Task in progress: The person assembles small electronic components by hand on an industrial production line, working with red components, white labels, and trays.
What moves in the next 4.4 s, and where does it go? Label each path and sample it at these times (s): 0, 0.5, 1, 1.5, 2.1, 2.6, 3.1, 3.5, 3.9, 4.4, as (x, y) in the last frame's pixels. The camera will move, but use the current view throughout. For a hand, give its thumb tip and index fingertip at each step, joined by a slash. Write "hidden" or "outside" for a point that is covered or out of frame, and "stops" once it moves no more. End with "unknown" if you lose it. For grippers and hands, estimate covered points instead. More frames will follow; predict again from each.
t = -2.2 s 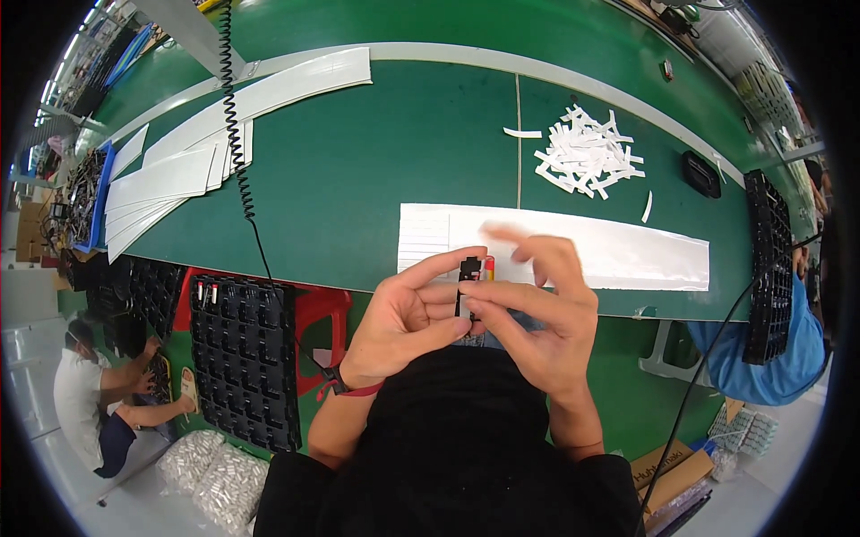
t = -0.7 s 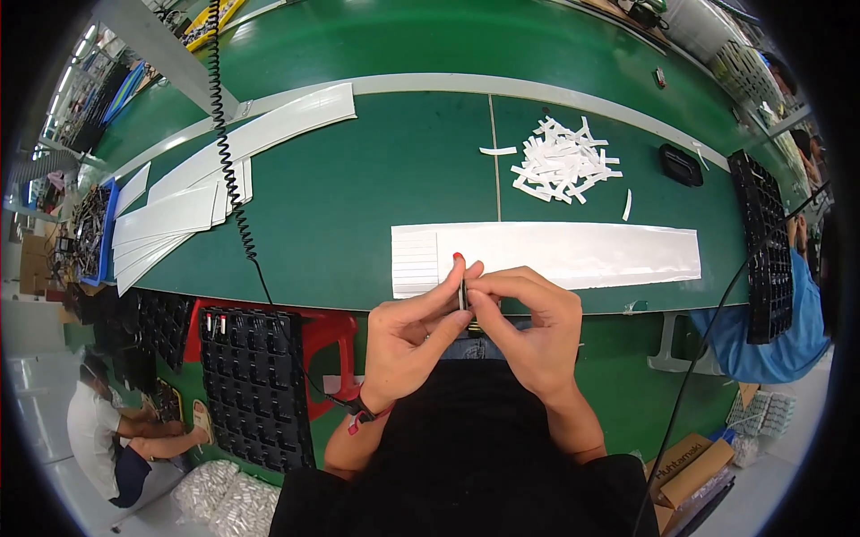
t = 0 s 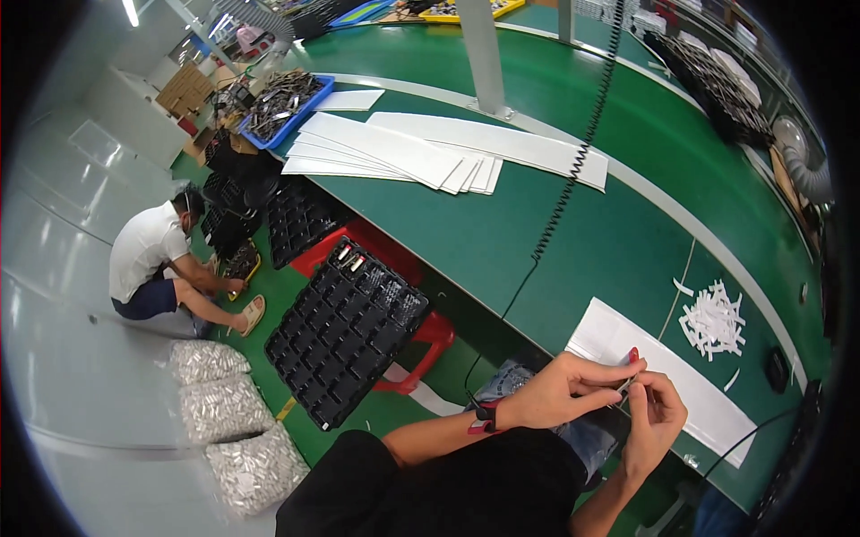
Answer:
red-tipped battery with black circuit board: (629, 375) (675, 361) (670, 357) (667, 367) (670, 349) (650, 357) (653, 353) (656, 379) (740, 348) (748, 304)
small white adhesive strip: (626, 385) (640, 381) (655, 376) hidden hidden hidden hidden hidden hidden hidden
left hand: (611, 399)/(639, 365) (604, 397)/(630, 364) (595, 375)/(616, 329) (597, 370)/(610, 335) (584, 365)/(595, 328) (572, 382)/(579, 344) (569, 380)/(587, 337) (585, 375)/(603, 344) (518, 372)/(532, 347) (414, 343)/(418, 341)
right hand: (632, 388)/(635, 381) (627, 387)/(634, 376) (663, 374)/(668, 366) (651, 384)/(650, 361) (611, 389)/(624, 367) (582, 400)/(601, 392) (584, 395)/(601, 379) (585, 400)/(601, 379) (696, 351)/(678, 357) (598, 367)/(607, 344)

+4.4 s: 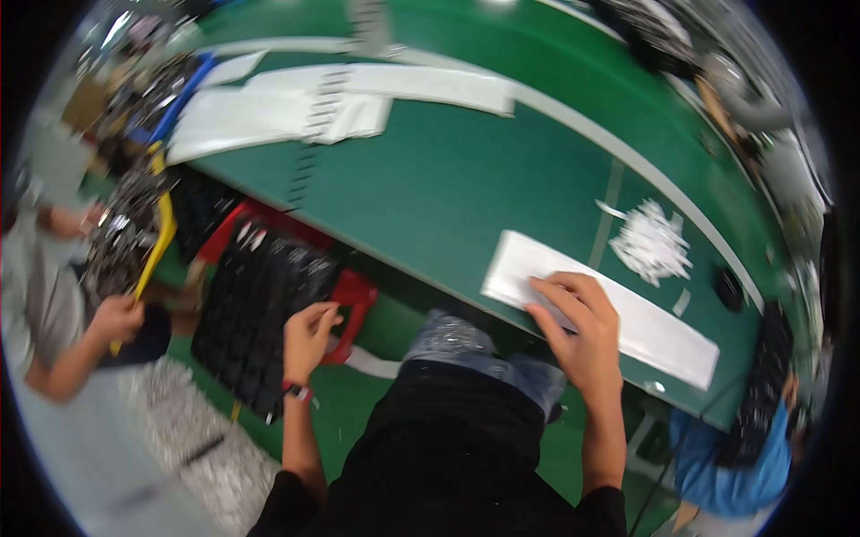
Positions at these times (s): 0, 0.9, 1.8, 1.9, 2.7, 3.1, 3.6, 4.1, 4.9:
red-tipped battery with black circuit board: (654, 237) (761, 219) stops
red-tipped battery with black circuit board: hidden (263, 240) (357, 292) (390, 334) (536, 357) (473, 300) (482, 308) (505, 312) (540, 319)
small white adhesive strip: hidden hidden hidden hidden hidden hidden hidden (572, 257) (535, 334)
left hand: (334, 311)/(338, 308) (252, 242)/(250, 230) (332, 284)/(336, 272) (356, 328)/(363, 318) (525, 367)/(552, 314) (466, 317)/(472, 276) (491, 329)/(499, 287) (483, 312)/(508, 286) (522, 345)/(539, 299)
right hand: (537, 309)/(543, 282) (537, 307)/(542, 283) (523, 309)/(533, 284) (488, 343)/(496, 310) (550, 354)/(556, 314) (540, 279)/(546, 256) (541, 269)/(552, 256) (559, 266)/(584, 253) (543, 338)/(555, 323)

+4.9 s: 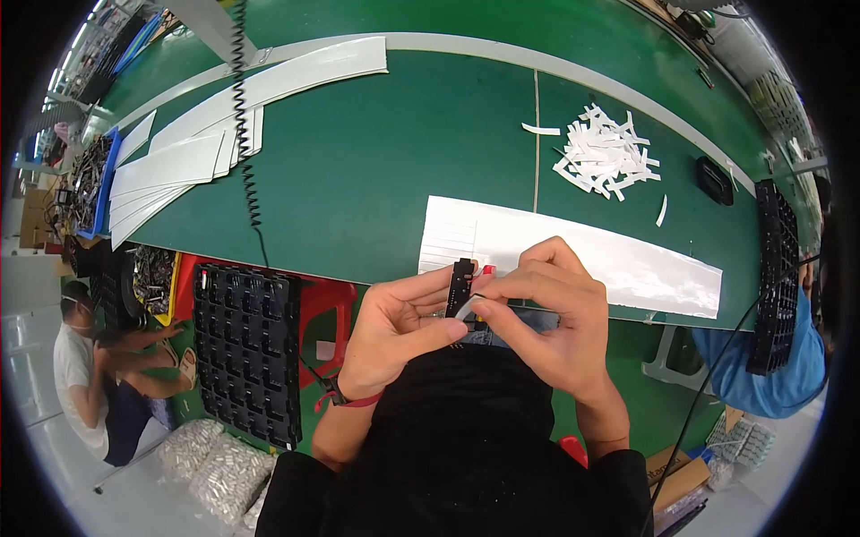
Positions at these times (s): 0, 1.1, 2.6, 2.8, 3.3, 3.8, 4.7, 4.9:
red-tipped battery with black circuit board: (468, 289) (475, 271) (446, 272) (472, 277) (486, 306) (474, 305) (615, 105) (656, 73)
small white adhesive strip: (468, 307) (487, 284) hidden hidden hidden hidden hidden hidden
left hand: (460, 322)/(469, 262) (482, 308)/(488, 255) (460, 278)/(451, 230) (491, 291)/(485, 233) (498, 312)/(487, 263) (494, 332)/(486, 271) (331, 323)/(332, 305) (285, 312)/(283, 299)
right hand: (482, 308)/(486, 289) (504, 292)/(501, 270) (603, 235)/(607, 201) (543, 286)/(520, 268) (513, 324)/(539, 293) (494, 317)/(515, 294) (644, 127)/(623, 137) (629, 135)/(612, 120)

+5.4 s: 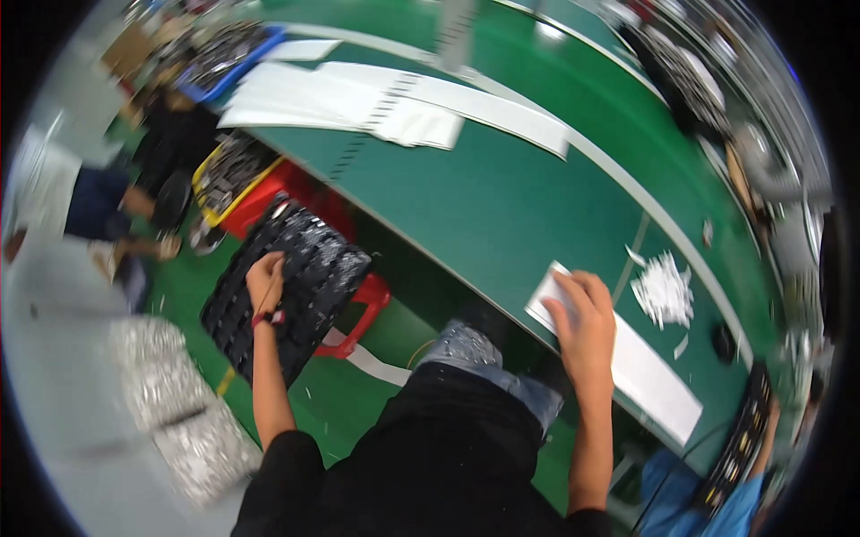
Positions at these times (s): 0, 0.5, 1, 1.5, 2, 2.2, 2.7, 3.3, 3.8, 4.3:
red-tipped battery with black circuit board: (278, 209) (278, 209) (282, 208) (257, 229) (530, 323) (562, 326) (551, 337) (530, 337) (507, 325) (518, 313)
left hand: (281, 257)/(281, 252) (277, 217)/(280, 211) (277, 210)/(276, 209) (263, 221)/(263, 207) (530, 329)/(526, 307) (546, 331)/(553, 312) (538, 345)/(545, 317) (497, 335)/(517, 312) (488, 323)/(502, 306) (498, 316)/(509, 294)
right hand: (553, 301)/(564, 278) (558, 301)/(566, 279) (558, 304)/(567, 281) (556, 299)/(565, 277) (538, 344)/(540, 316) (561, 337)/(560, 315) (545, 354)/(550, 339) (546, 345)/(536, 332) (573, 309)/(576, 300) (547, 291)/(557, 270)

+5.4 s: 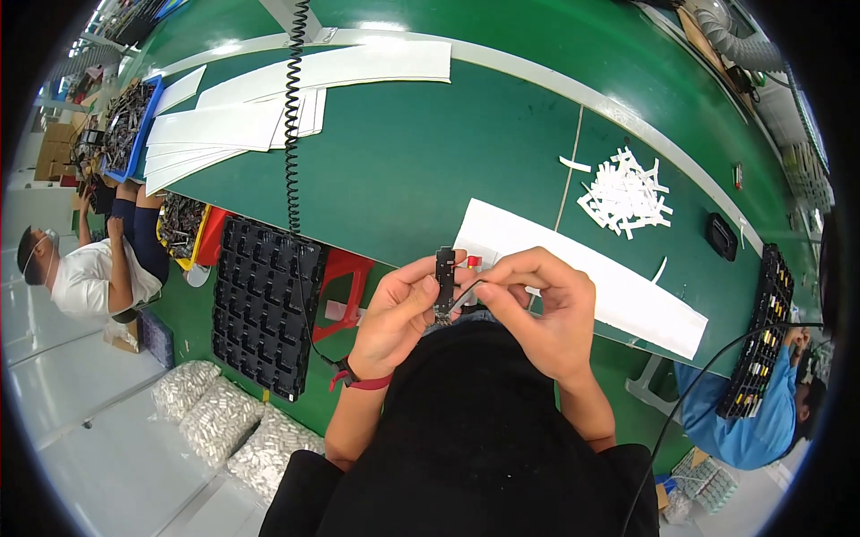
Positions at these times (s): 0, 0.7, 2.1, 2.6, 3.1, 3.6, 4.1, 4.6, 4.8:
red-tipped battery with black circuit board: (454, 279) (466, 292) (481, 273) (467, 259) (501, 294) (488, 301) (466, 339) (465, 326) (472, 308)
small white adhesive strip: (465, 295) (461, 298) (477, 277) hidden hidden hidden hidden hidden hidden
left hand: (428, 276)/(457, 251) (463, 316)/(475, 277) (480, 298)/(479, 250) (470, 279)/(473, 242) (508, 298)/(520, 268) (459, 308)/(459, 265) (443, 365)/(435, 314) (454, 345)/(440, 303) (455, 315)/(442, 277)
right hand: (482, 286)/(490, 275) (470, 286)/(484, 261) (491, 278)/(488, 264) (636, 225)/(634, 217) (585, 264)/(568, 249) (516, 306)/(510, 275) (471, 348)/(484, 324) (469, 331)/(485, 314) (466, 314)/(486, 300)

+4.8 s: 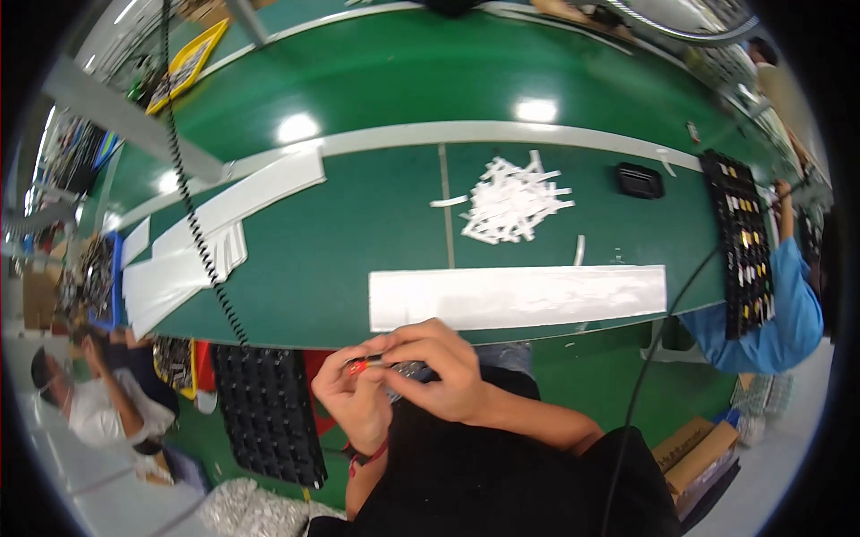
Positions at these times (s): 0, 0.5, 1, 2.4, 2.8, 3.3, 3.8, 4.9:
red-tipped battery with black circuit board: (372, 364) (441, 302) (555, 63) hidden hidden hidden hidden hidden
black plastic compartment tray: (267, 413) (267, 413) (267, 413) (208, 444) (240, 523) outside outside outside
left hand: (373, 372)/(358, 345) (389, 356)/(384, 332) outside (222, 448)/(202, 434) (250, 497)/(223, 495) (379, 508)/(372, 516) outside (509, 536)/outside
right hand: (386, 368)/(391, 352) (457, 320)/(453, 319) (540, 176)/(528, 167) (436, 309)/(420, 287) (436, 296)/(420, 274) (345, 354)/(336, 339) (323, 387)/(314, 374) (354, 375)/(339, 366)

